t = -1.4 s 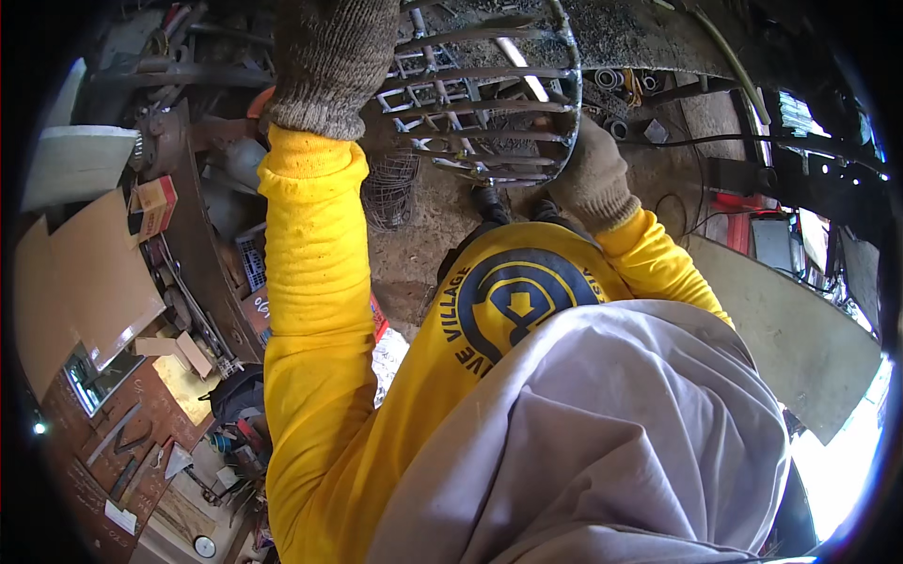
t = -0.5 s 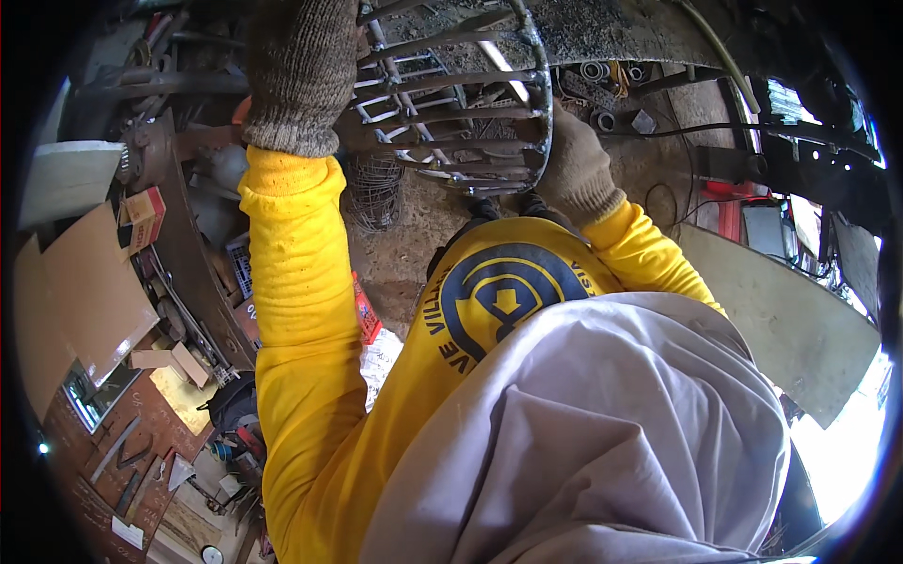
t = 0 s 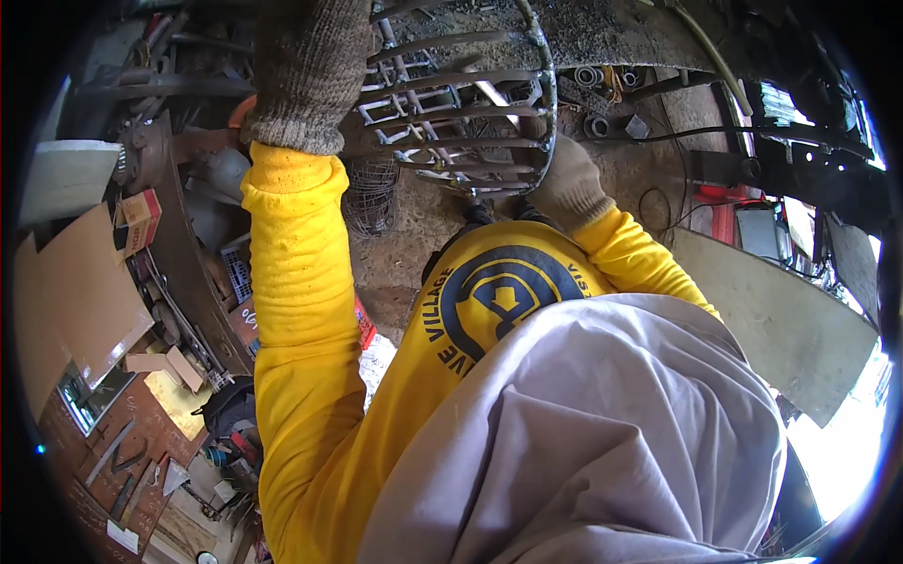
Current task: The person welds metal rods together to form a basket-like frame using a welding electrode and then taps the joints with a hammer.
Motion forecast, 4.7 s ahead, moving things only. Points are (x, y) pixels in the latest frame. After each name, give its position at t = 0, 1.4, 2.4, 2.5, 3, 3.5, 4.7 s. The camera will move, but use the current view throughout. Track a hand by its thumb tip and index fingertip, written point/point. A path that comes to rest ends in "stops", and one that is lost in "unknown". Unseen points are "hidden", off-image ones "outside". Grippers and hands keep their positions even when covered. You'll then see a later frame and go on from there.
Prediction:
welded metal rod basket frame: (451, 96) (447, 127) (357, 175) (350, 177) (331, 188) (299, 161) (318, 145)
T-shaped metal chipping hammer: (494, 96) (537, 106) (625, 61) (622, 57) stops
left hand: outside (361, 52)/(367, 14) (220, 110)/(202, 88) (211, 118)/(194, 97) (172, 159)/(162, 144) (167, 154)/(162, 137) (138, 131)/(150, 105)
right hand: (513, 146)/(517, 123) (543, 150)/(544, 124) (618, 79)/(604, 91) (615, 78)/(603, 92) (613, 64)/(606, 86) (613, 64)/(598, 81) (609, 61)/(597, 78)

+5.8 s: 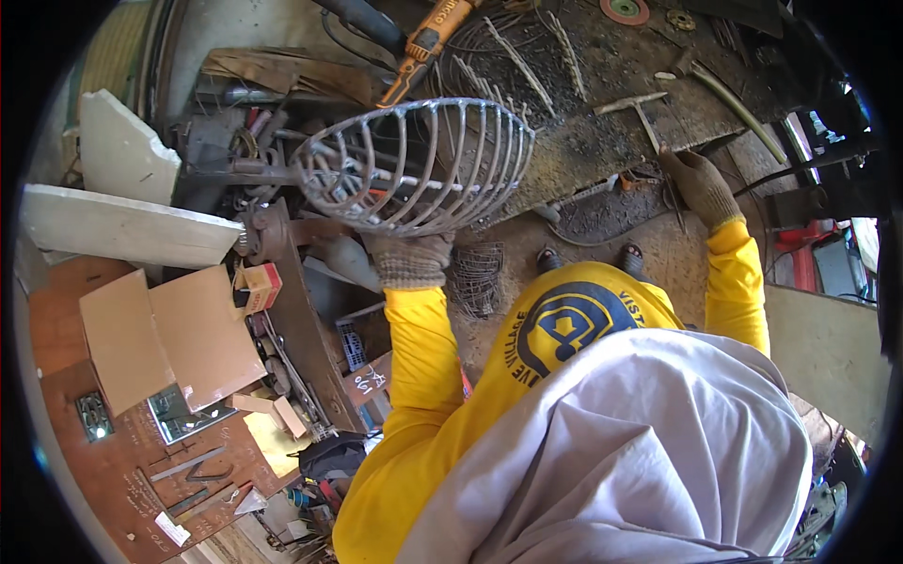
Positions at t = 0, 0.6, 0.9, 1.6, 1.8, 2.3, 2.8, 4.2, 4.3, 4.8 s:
welded metal rod basket frame: (415, 166) (420, 169) (427, 167) (435, 159) (431, 158) (432, 155) (470, 155) (449, 187) (448, 187) (464, 196)
T-shaped metal chipping hammer: (653, 141) (653, 142) (652, 142) (657, 145) (663, 163) stops
black electrode holder with welding rod: (838, 152) (838, 152) (838, 152) (838, 152) (838, 152) (838, 152) (847, 168) (801, 231) (783, 256) (679, 293)
left hand: (405, 195)/(411, 168) (413, 218)/(415, 206) (433, 208)/(456, 205) (401, 199)/(412, 201) (392, 196)/(405, 195) (399, 194)/(411, 195) (394, 195)/(432, 160) (389, 215)/(414, 207) (386, 214)/(415, 203) (401, 214)/(431, 211)
right hand: (662, 150)/(672, 163) (650, 159)/(659, 173) (649, 158)/(655, 174) (669, 151)/(687, 157) (685, 136)/(702, 133) (800, 159)/(819, 177) (838, 145)/(846, 155) (778, 248)/(774, 222) (750, 269)/(751, 239) (635, 310)/(657, 278)

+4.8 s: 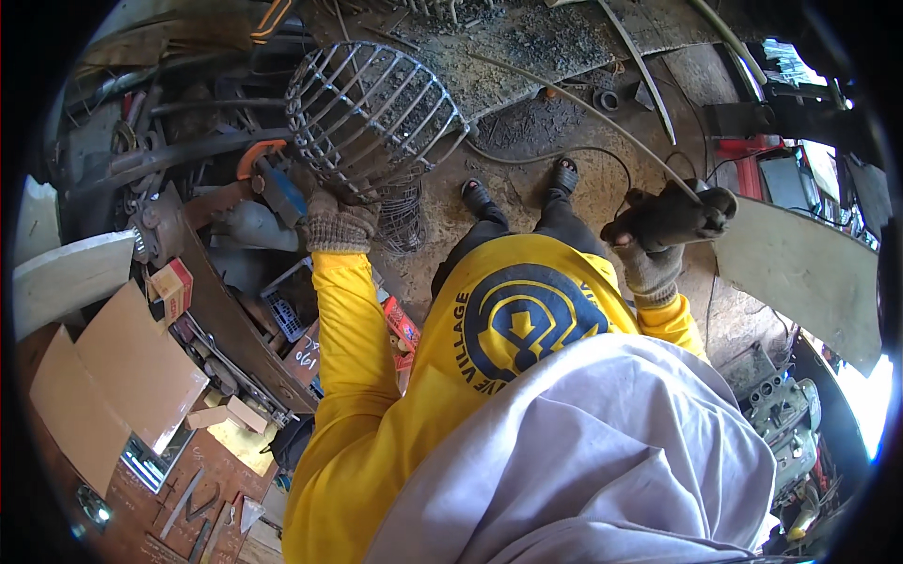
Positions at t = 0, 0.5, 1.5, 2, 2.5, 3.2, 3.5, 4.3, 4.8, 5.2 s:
welded metal rod basket frame: (374, 118) (393, 119) (392, 121) (394, 121) (394, 120) (396, 123) (397, 121) (393, 132) (401, 125) (407, 117)
black electrode holder with welding rod: (677, 217) (659, 196) (651, 200) (652, 199) (664, 196) (655, 202) (655, 200) (681, 209) (665, 206) (656, 202)
left hand: (297, 159)/(334, 146) (309, 160)/(345, 141) (313, 164)/(354, 147) (314, 161)/(359, 146) (317, 160)/(350, 154) (310, 168)/(338, 182) (313, 163)/(342, 182) (343, 160)/(376, 156) (337, 167)/(356, 176) (343, 151)/(367, 155)
right hand: (616, 235)/(634, 194) (606, 221)/(616, 191) (602, 228)/(608, 198) (602, 227)/(609, 198) (608, 219)/(619, 190) (609, 222)/(615, 198) (610, 223)/(615, 196) (629, 226)/(636, 196) (616, 228)/(624, 193) (607, 221)/(614, 193)

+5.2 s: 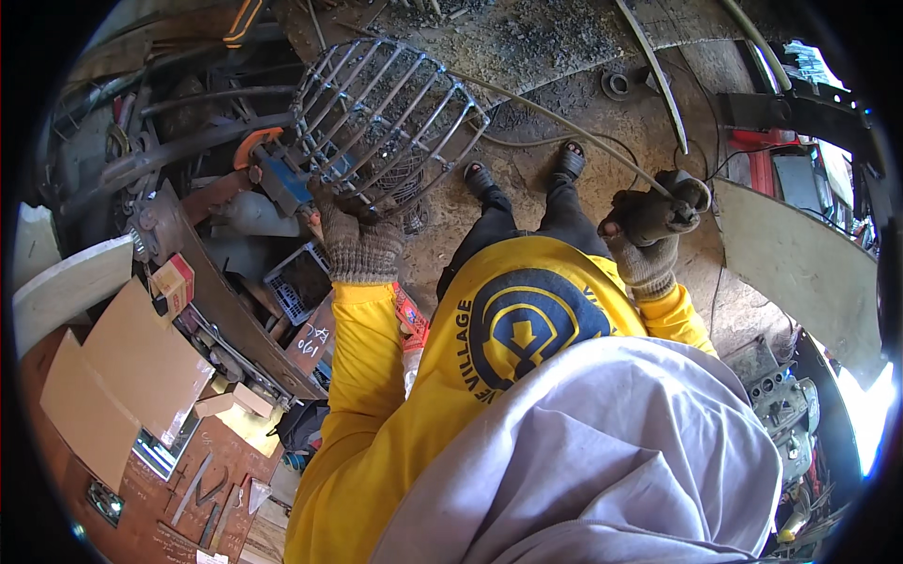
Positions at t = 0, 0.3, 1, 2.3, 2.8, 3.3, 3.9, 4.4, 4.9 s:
black electrode holder with welding rod: (660, 213) (659, 205) (709, 182) (712, 150) (702, 197) (683, 196) stops
left hand: (322, 163)/(347, 165) (324, 158)/(350, 169) (314, 173)/(349, 168) (335, 168)/(390, 152) (310, 170)/(365, 145) (320, 174)/(356, 151) (326, 185)/(353, 167) (328, 166)/(371, 150) (326, 172)/(358, 156)
right hand: (606, 231)/(616, 201) (603, 227)/(614, 197) (644, 202)/(663, 176) (667, 192)/(689, 166) (642, 224)/(654, 194) (622, 229)/(633, 200) stops

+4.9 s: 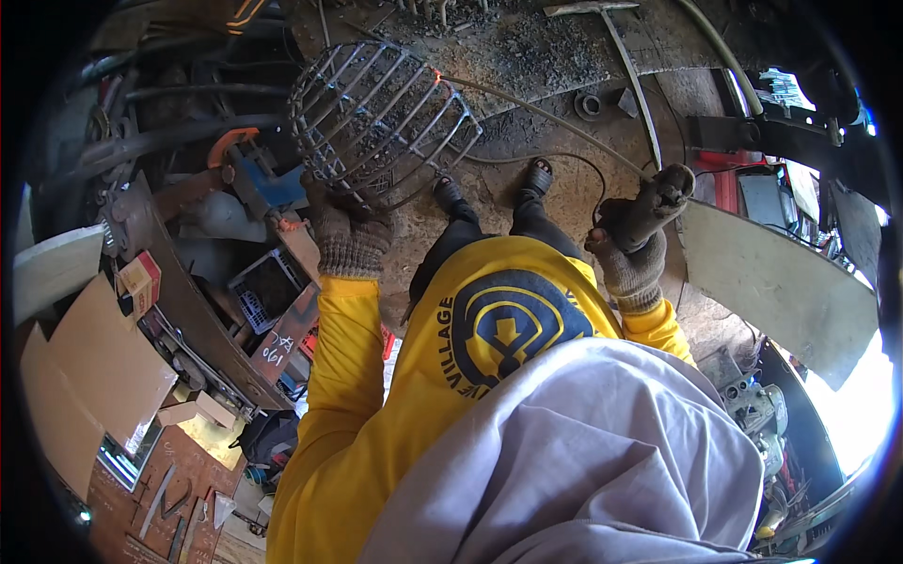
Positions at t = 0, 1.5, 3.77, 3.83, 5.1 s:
left hand: (308, 171)/(341, 159) (309, 170)/(359, 174) (298, 173)/(347, 146) (296, 175)/(344, 147) (305, 175)/(352, 148)

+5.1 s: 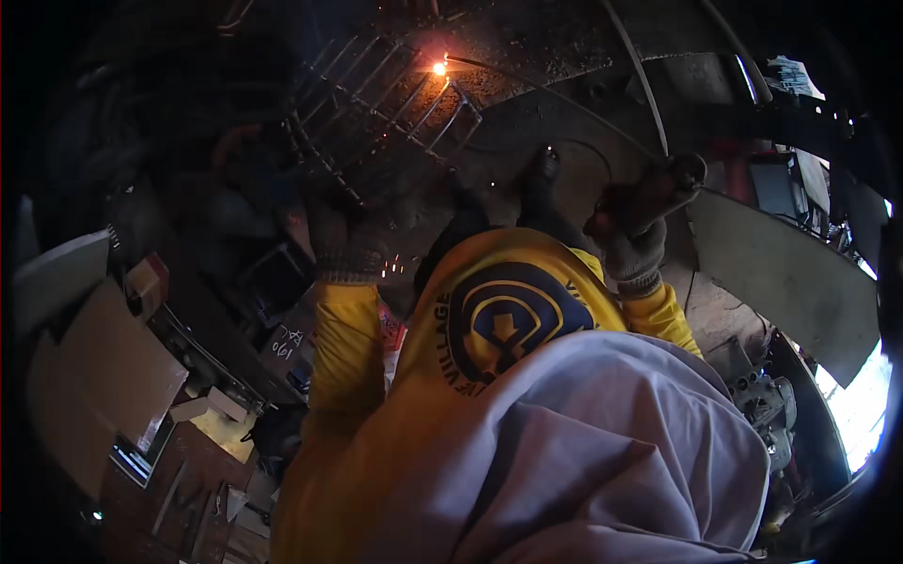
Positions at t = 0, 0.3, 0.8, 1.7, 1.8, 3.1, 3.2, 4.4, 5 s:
left hand: (307, 171)/(354, 143) (296, 174)/(343, 149) (297, 164)/(342, 174) (321, 158)/(367, 139) (312, 165)/(358, 138) (315, 165)/(349, 145) (315, 163)/(350, 142) (304, 160)/(335, 154) (308, 178)/(336, 147)
right hand: (600, 220)/(608, 193) (593, 226)/(601, 196) (591, 226)/(601, 197) (598, 213)/(608, 187) (598, 216)/(605, 192) (616, 213)/(623, 186) (618, 215)/(623, 187) (601, 218)/(611, 188) (610, 210)/(616, 181)

